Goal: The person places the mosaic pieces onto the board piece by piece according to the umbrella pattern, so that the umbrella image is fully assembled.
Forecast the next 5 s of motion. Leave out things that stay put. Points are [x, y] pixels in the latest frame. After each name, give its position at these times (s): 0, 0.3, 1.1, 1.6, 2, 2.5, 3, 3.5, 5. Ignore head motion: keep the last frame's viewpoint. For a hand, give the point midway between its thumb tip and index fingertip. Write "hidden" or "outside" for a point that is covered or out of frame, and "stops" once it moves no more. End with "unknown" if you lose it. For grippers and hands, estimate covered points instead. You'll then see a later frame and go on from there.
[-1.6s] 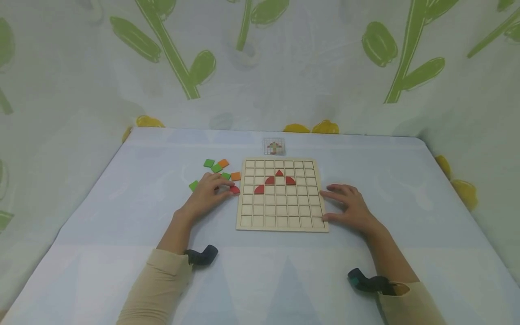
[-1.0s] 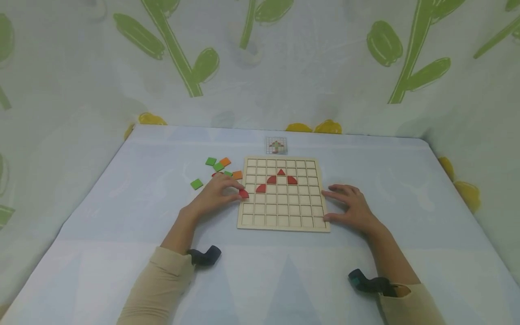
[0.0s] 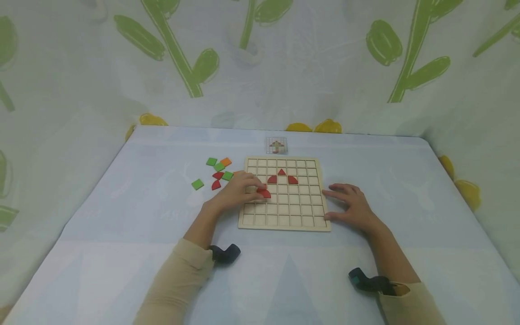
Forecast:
red quarter-circle tile: [266, 194] [272, 193] [288, 192] [295, 190] [304, 191] stops
left hand: [265, 196] [271, 195] [287, 192] [295, 191] [303, 190] [304, 191] [303, 191] [294, 192] [253, 199]

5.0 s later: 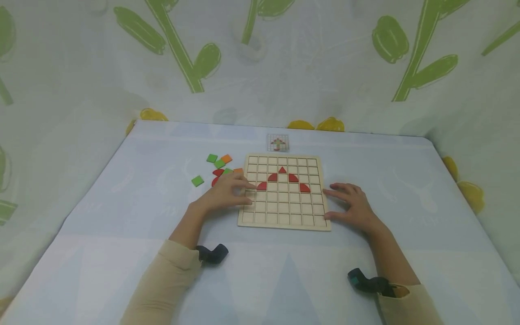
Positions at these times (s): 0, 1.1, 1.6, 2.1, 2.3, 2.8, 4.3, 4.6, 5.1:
red quarter-circle tile: [214, 181] [214, 181] [215, 183] [218, 185] [219, 187] [224, 191] [255, 205] [261, 208] [270, 217]
left hand: [253, 197] [215, 184] [210, 184] [215, 186] [218, 188] [224, 193] [256, 207] [262, 211] [271, 219]

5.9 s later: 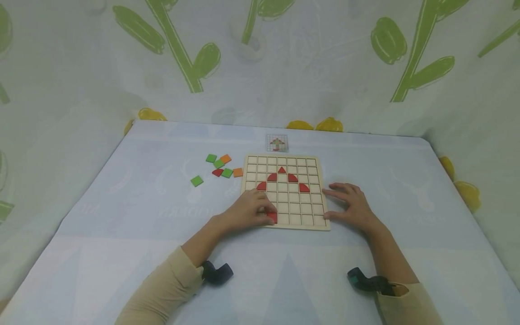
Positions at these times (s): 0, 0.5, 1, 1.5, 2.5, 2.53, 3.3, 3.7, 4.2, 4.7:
red quarter-circle tile: [218, 172] [218, 172] [218, 172] [218, 172] [217, 179] [217, 179] [218, 184] [221, 186] [226, 187] [237, 189]
left hand: [273, 219] [267, 216] [254, 209] [234, 194] [217, 181] [217, 182] [220, 186] [220, 188] [225, 191] [236, 193]

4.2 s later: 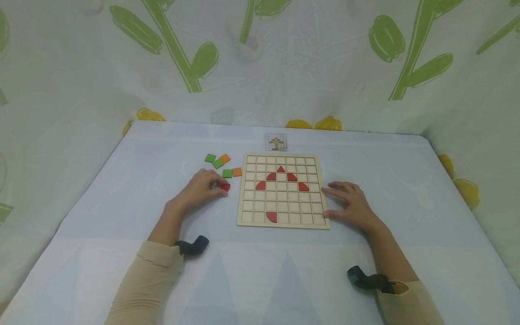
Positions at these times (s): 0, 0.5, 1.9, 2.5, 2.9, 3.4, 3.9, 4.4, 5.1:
red quarter-circle tile: [225, 187] [236, 188] [275, 208] [283, 215] stops
left hand: [225, 191] [235, 192] [276, 213] [284, 220] [284, 220] [281, 218] [270, 216] [257, 206] [237, 181]

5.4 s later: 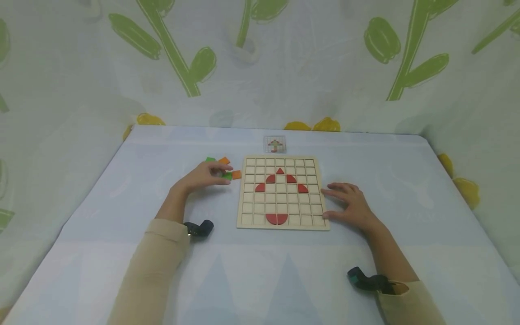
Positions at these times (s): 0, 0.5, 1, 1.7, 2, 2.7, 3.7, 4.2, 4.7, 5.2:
orange square tile: [224, 161] [224, 161] [224, 162] [231, 165] [235, 169] [249, 172] [275, 181] [281, 188] stops
left hand: [229, 176] [224, 162] [225, 161] [231, 165] [235, 167] [249, 173] [276, 182] [282, 189] stops

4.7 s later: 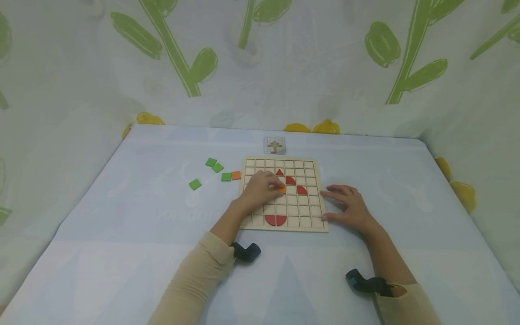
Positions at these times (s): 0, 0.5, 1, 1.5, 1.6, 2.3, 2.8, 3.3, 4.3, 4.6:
orange square tile: [236, 175] [236, 175] [236, 175] [236, 175] [236, 175] [236, 175] [236, 177] [239, 176] [254, 186] [259, 189]
left hand: [283, 191] [280, 189] [271, 194] [255, 190] [252, 188] [235, 180] [233, 179] [238, 178] [252, 188] [256, 190]

